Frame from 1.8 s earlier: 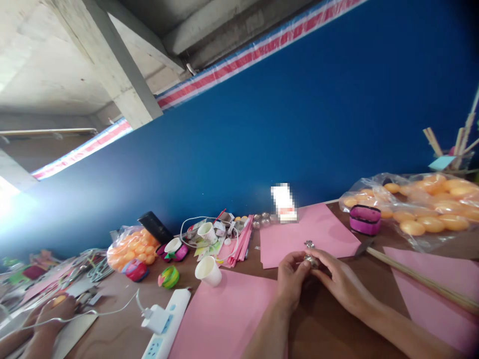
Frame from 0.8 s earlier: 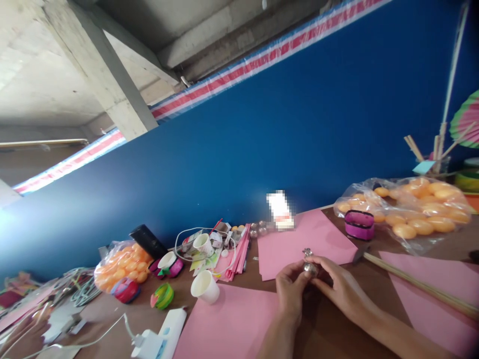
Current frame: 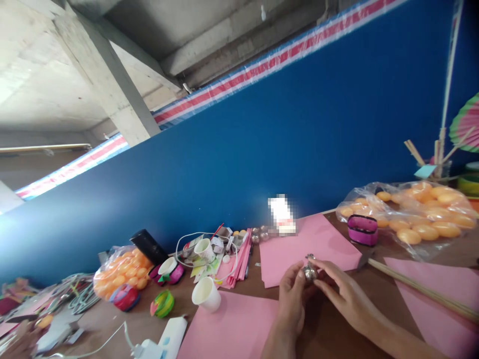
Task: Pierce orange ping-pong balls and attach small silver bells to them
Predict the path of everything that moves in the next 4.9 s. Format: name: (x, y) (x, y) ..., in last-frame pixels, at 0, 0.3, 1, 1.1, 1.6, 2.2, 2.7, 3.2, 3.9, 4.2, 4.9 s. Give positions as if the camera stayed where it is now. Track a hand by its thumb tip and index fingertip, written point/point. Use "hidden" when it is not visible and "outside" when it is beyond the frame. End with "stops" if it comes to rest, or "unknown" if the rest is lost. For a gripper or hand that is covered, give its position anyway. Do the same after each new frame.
orange ping-pong ball: (310, 275) (312, 278) (310, 277) (309, 278) (310, 276) (315, 279) (316, 276) (316, 274) (317, 276) (305, 269) (295, 267)
left hand: (301, 271)/(306, 263) (310, 278)/(310, 264) (308, 277)/(309, 270) (309, 277)/(309, 265) (308, 276)/(310, 267) (314, 280)/(310, 263) (309, 275)/(311, 262) (312, 280)/(309, 265) (314, 281)/(310, 267) (301, 273)/(302, 263) (288, 266)/(290, 261)
right hand: (319, 279)/(310, 262) (317, 282)/(309, 265) (317, 279)/(308, 265) (318, 279)/(308, 263) (318, 280)/(310, 263) (320, 284)/(308, 267) (320, 283)/(307, 263) (318, 283)/(311, 264) (317, 282)/(312, 265) (318, 280)/(312, 256) (312, 253)/(313, 257)

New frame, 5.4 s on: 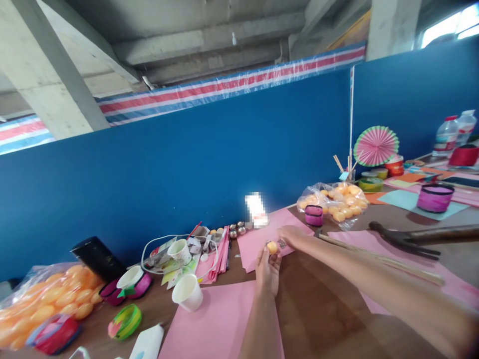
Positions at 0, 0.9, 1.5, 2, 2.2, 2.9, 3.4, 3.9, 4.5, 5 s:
orange ping-pong ball: (272, 247) (279, 250) stops
left hand: (267, 247)/(269, 243) (274, 249)/(273, 242) (278, 249)/(277, 243) (281, 250)/(275, 239) (281, 250)/(275, 239) (280, 247)/(280, 241) stops
right hand: (278, 237)/(282, 240) (288, 245)/(289, 248) (290, 245)/(290, 250) (290, 245)/(289, 247) (290, 245)/(288, 247) (289, 248)/(288, 252) stops

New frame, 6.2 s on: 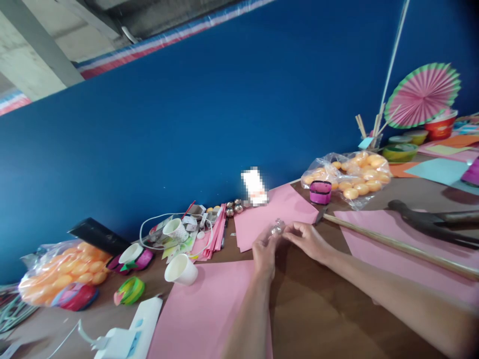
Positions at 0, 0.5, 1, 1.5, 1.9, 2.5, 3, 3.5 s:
small wooden-handled hammer: (385, 242) (385, 242) (385, 242) (385, 242) (385, 242) (382, 242) (351, 250) (334, 256)
left hand: (278, 233)/(274, 222) (278, 233)/(274, 223) (276, 232)/(276, 222) (278, 232)/(280, 226) (272, 231)/(275, 228) (265, 231)/(268, 223) (271, 231)/(271, 225) (271, 232)/(273, 226)
right hand: (284, 234)/(286, 236) (284, 234)/(285, 236) (283, 230)/(280, 226) (282, 237)/(277, 228) (281, 241)/(270, 226) (371, 235)/(371, 238) (344, 244)/(340, 251) (327, 252)/(313, 237)

